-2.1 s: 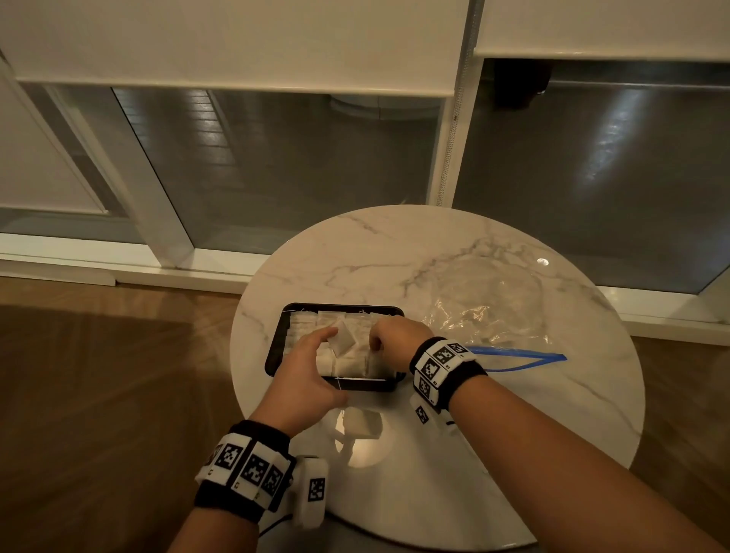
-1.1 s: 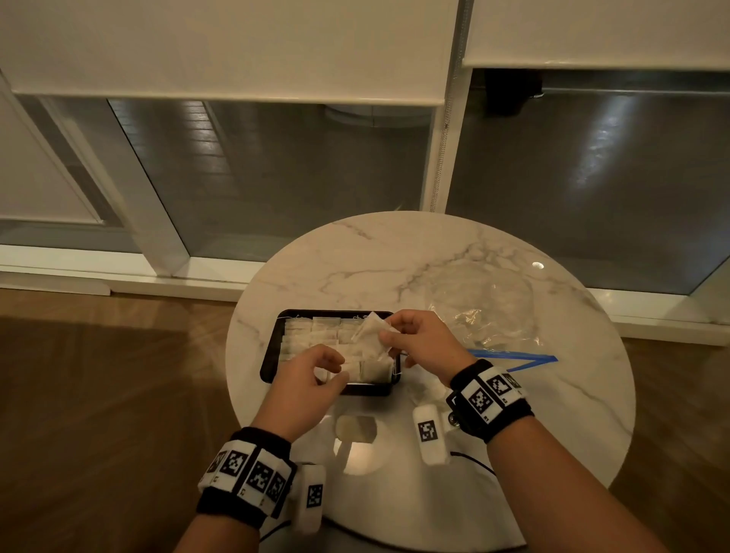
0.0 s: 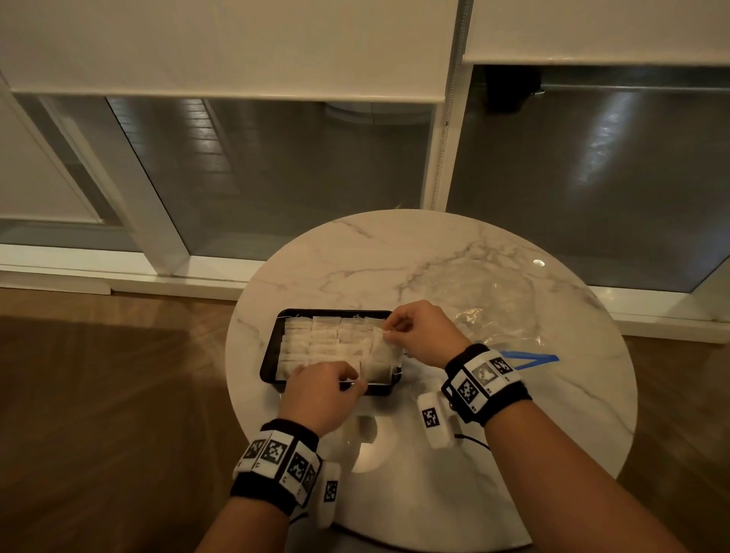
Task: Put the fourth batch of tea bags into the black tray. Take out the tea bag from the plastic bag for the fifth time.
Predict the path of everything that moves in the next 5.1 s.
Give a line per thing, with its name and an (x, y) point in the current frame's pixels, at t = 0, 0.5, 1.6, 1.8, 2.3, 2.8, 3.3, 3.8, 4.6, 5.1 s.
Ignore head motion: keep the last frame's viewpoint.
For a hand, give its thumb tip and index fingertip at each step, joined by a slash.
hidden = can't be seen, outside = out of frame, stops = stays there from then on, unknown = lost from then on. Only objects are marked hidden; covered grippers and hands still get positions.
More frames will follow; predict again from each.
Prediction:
clear plastic bag with blue zipper: (481, 311) (481, 311) (481, 311) (481, 311) (481, 311) (481, 311) (505, 328) (518, 327) (518, 326) (488, 300)
white tea bag: (382, 347) (373, 357) (378, 363) hidden hidden hidden hidden hidden hidden hidden
left hand: (365, 375)/(361, 372) (360, 374)/(364, 386) (361, 374)/(363, 377) (365, 375)/(365, 365) (361, 429)/(363, 418) (430, 380)/(435, 371) (440, 338)/(459, 315) (457, 339)/(490, 311) (454, 357)/(487, 324) (442, 345)/(464, 314)
right hand: (384, 334)/(382, 332) (371, 349)/(367, 349) (389, 339)/(386, 333) (435, 341)/(431, 335) (445, 401)/(448, 390) (466, 372)/(454, 363) (487, 381)/(473, 361) (497, 348)/(490, 339) (477, 344)/(472, 340) (477, 344)/(482, 337)

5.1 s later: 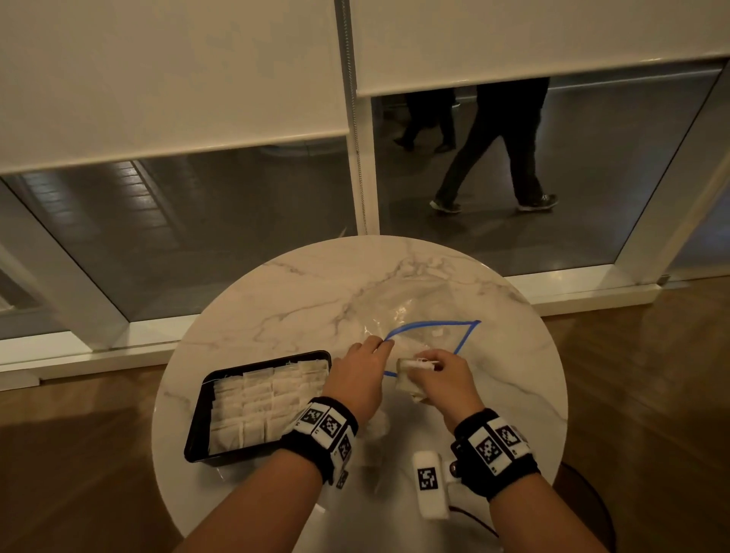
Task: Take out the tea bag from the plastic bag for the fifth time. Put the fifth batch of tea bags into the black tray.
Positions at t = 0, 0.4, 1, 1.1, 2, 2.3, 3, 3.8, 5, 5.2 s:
bunch of white tea bags: (413, 374) (411, 413) (371, 459) (367, 467) (344, 488) stops
white tea bag: hidden hidden hidden hidden (368, 421) (358, 427) (241, 423) (231, 430) (223, 438) (223, 438)
left hand: (374, 376)/(391, 339) (378, 385)/(385, 370) (357, 437)/(359, 429) (354, 439)/(356, 431) (349, 419)/(355, 418) (342, 422)/(345, 427) (241, 403)/(243, 404) (219, 424)/(225, 425) (361, 442)/(359, 441) (373, 468)/(373, 460)
right hand: (406, 368)/(410, 359) (407, 405)/(406, 391) (377, 422)/(383, 422) (382, 424)/(387, 425) (382, 408)/(381, 396) (371, 410)/(369, 407) (364, 411)/(359, 405) (373, 412)/(368, 403) (385, 457)/(396, 450) (380, 479)/(394, 460)

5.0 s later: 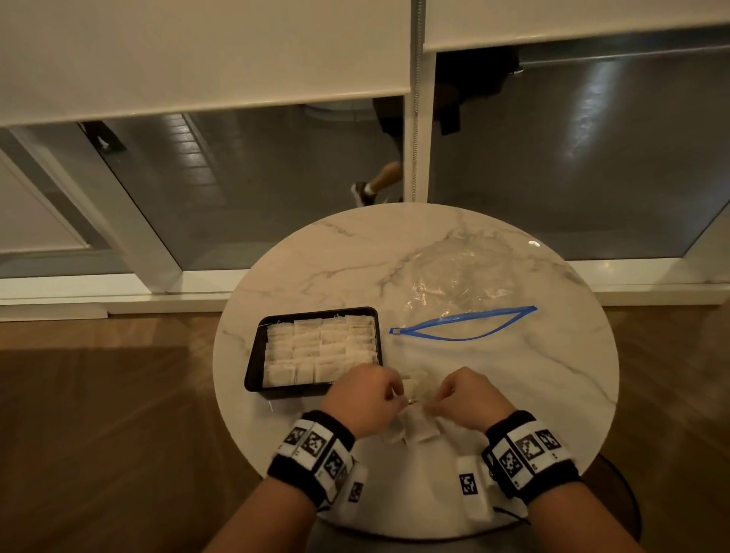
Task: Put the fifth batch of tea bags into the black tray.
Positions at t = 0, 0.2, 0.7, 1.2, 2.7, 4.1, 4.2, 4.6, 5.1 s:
white tea bag: hidden (423, 411) (426, 409) (406, 371) (384, 372) (301, 353) hidden hidden hidden
left hand: (407, 393)/(404, 392) (415, 418)/(414, 411) (413, 395)/(414, 380) (393, 358)/(395, 362) (382, 360)/(382, 343) (297, 364)/(306, 346) (316, 358)/(316, 345) (332, 377)/(323, 379) (325, 383)/(321, 375)
right hand: (426, 410)/(438, 406) (420, 429)/(435, 415) (429, 401)/(434, 400) (416, 367)/(418, 368) (401, 358)/(397, 364) (358, 373)/(355, 374) stops

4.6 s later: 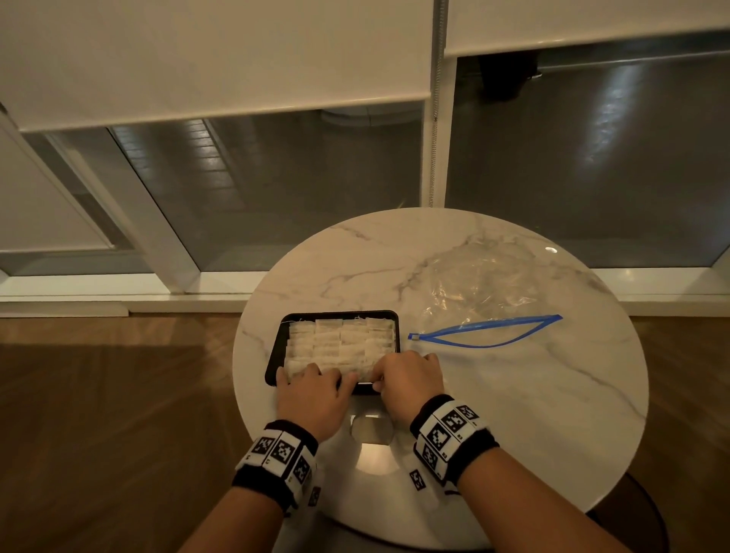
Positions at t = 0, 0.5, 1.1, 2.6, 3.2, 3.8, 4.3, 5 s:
white tea bag: hidden hidden hidden (431, 395) (438, 399) (417, 369) (402, 372) (436, 387)
left hand: (350, 382)/(341, 383) (343, 387)/(339, 379) (343, 385)/(337, 381) (362, 420)/(362, 412) (363, 397)/(371, 397) (376, 384)/(392, 380) (385, 365)/(393, 369) (361, 370)/(367, 364)
right hand: (375, 376)/(372, 377) (375, 377)/(372, 377) (373, 376)/(372, 376) (434, 395)/(426, 376) (446, 414)/(455, 402) (428, 380)/(431, 373) (418, 382)/(416, 379) (426, 366)/(432, 371)

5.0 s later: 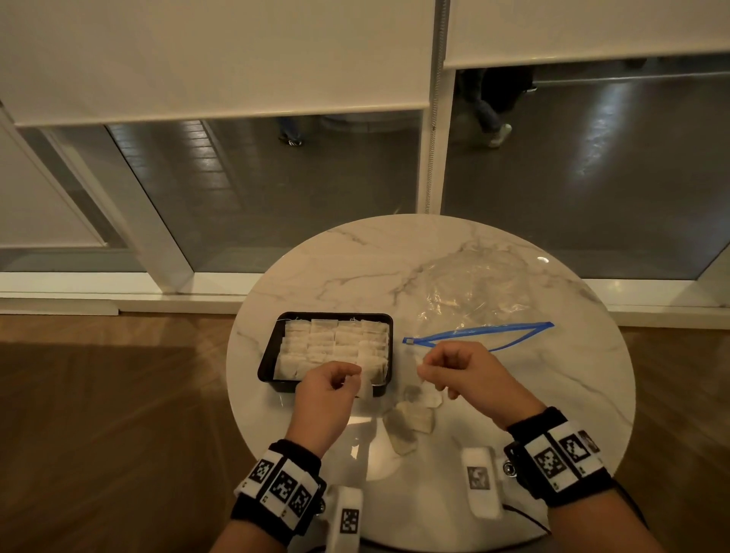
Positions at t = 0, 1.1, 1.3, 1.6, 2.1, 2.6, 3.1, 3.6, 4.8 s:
black plastic tray: (327, 352) (327, 352) (327, 352) (327, 352) (327, 352) (335, 363) stops
white tea bag: (430, 390) (399, 404) (392, 406) (390, 408) (387, 402) (388, 391) (365, 394) (380, 375) (319, 389)
left hand: (356, 372)/(362, 366) (370, 379)/(368, 365) (379, 384)/(378, 367) (381, 385)/(386, 369) (370, 374)/(369, 367) (336, 398)/(349, 391) (359, 381)/(368, 366) (288, 368)/(291, 368) (315, 392)/(313, 401)
right hand: (420, 370)/(426, 375) (405, 385)/(401, 382) (395, 392)/(394, 384) (393, 390)/(388, 376) (391, 386)/(385, 388) (391, 373)/(386, 374) (365, 374)/(357, 377) (381, 360)/(371, 359) (320, 374)/(315, 375)

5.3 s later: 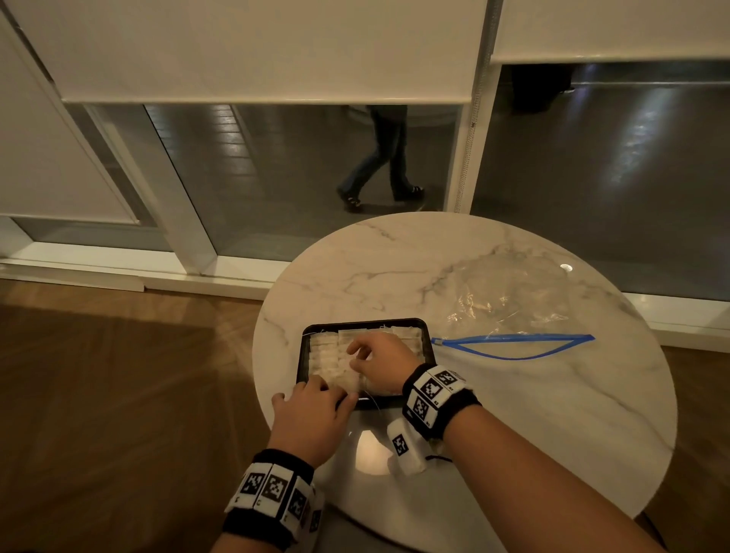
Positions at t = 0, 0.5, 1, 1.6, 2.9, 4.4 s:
white tea bag: hidden hidden (453, 399) (454, 401) (419, 382) (367, 373)
left hand: (351, 393)/(346, 404) (350, 393)/(348, 396) (367, 394)/(351, 393) (394, 387)/(394, 381) (420, 378)/(422, 371) (338, 381)/(343, 394)
right hand: (351, 360)/(347, 353) (411, 342)/(407, 335) (466, 363)/(462, 358) (458, 408)/(466, 395) (462, 328)/(460, 332) (365, 365)/(368, 368)

